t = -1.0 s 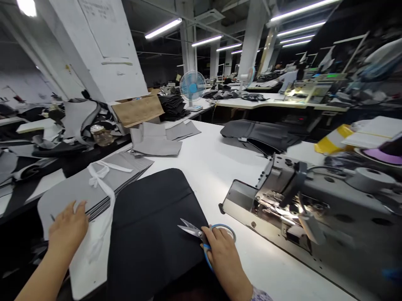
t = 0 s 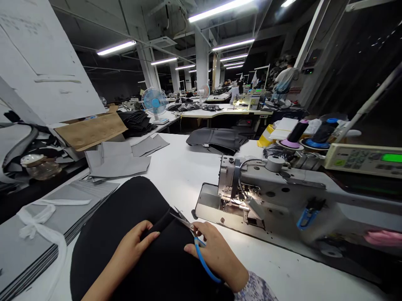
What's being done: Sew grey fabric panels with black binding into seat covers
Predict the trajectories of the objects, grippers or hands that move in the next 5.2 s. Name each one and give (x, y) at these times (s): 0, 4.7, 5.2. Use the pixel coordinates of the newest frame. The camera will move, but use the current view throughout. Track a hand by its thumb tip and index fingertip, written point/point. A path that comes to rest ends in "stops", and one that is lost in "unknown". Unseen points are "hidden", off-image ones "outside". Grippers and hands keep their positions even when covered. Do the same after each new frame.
black fabric seat cover panel: (141, 242) (215, 137) (215, 137)
blue-handled scissors: (193, 232) hidden outside
knotted white fabric strip: (47, 232) (179, 239) hidden
left hand: (158, 231)/(150, 236) (137, 198)/(151, 203) unknown
right hand: (190, 248)/(192, 236) (216, 273)/(209, 270) unknown

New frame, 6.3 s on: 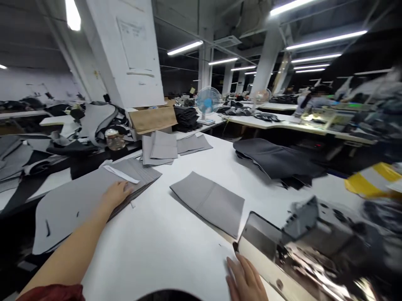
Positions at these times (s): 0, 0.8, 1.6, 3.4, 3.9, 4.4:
large rounded grey fabric panel: (88, 199) (120, 218) (214, 265) (215, 257) (217, 256) (220, 253)
left hand: (133, 187)/(128, 183) (165, 210)/(174, 198) (268, 267)/(262, 252) unknown
right hand: (231, 274)/(229, 258) (231, 237)/(224, 228) outside/(255, 291) (273, 285)/(262, 270) outside outside

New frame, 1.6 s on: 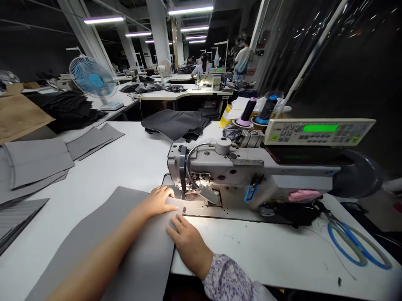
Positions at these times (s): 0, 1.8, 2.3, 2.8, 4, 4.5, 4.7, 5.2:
large rounded grey fabric panel: (119, 247) (120, 239) (120, 237) (123, 233) (138, 210) (139, 207) (139, 208) (138, 211)
right hand: (174, 231)/(168, 230) (180, 216)/(173, 212) (179, 253)/(175, 251) (181, 230)/(182, 238) (183, 206)/(182, 197) (189, 208)/(184, 197) (207, 202)/(206, 194) (212, 203)/(211, 206)

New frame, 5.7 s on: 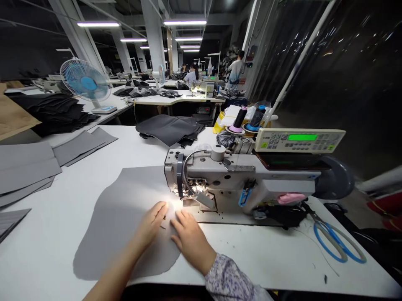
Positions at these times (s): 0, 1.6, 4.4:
large rounded grey fabric panel: (131, 219) (140, 196) (137, 186)
left hand: (169, 206)/(170, 215) (156, 216)/(161, 208) (127, 241)/(137, 231)
right hand: (172, 236)/(170, 221) (158, 235)/(163, 214) (154, 265)/(151, 271)

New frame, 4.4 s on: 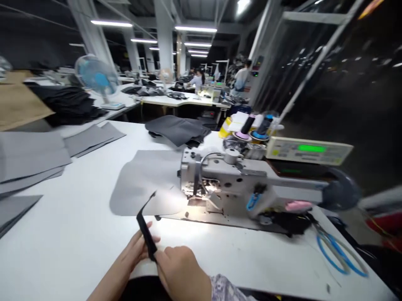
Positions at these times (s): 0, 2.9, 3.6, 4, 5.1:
large rounded grey fabric panel: (150, 182) (133, 200) (129, 221) (136, 206) (141, 189)
black binding strip: (146, 232) (136, 235) (184, 237) (181, 237) (191, 195)
left hand: (140, 235)/(147, 227) (180, 207)/(186, 205) (178, 216)/(186, 208) (179, 215)/(184, 214) (180, 211)/(182, 211)
right hand: (163, 260)/(161, 266) (156, 240)/(149, 232) (172, 279)/(169, 260) (164, 252)/(168, 252) (145, 232)/(146, 212)

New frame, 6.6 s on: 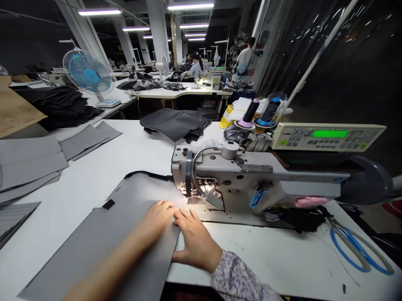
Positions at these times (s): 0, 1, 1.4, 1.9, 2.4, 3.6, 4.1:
large rounded grey fabric panel: (113, 242) (125, 229) (127, 226) (133, 216) (130, 215) (132, 217) (132, 222)
left hand: (172, 215)/(177, 212) (177, 201)/(181, 199) (176, 197)/(180, 197) (170, 218)/(183, 202) (173, 218)/(180, 213) (179, 215)/(185, 207) (194, 217)/(199, 216)
right hand: (167, 258)/(171, 224) (188, 227)/(178, 220) (189, 221)/(178, 213) (181, 233)/(182, 225) (178, 240)/(174, 250) (192, 214)/(188, 213) (212, 213)/(207, 214)

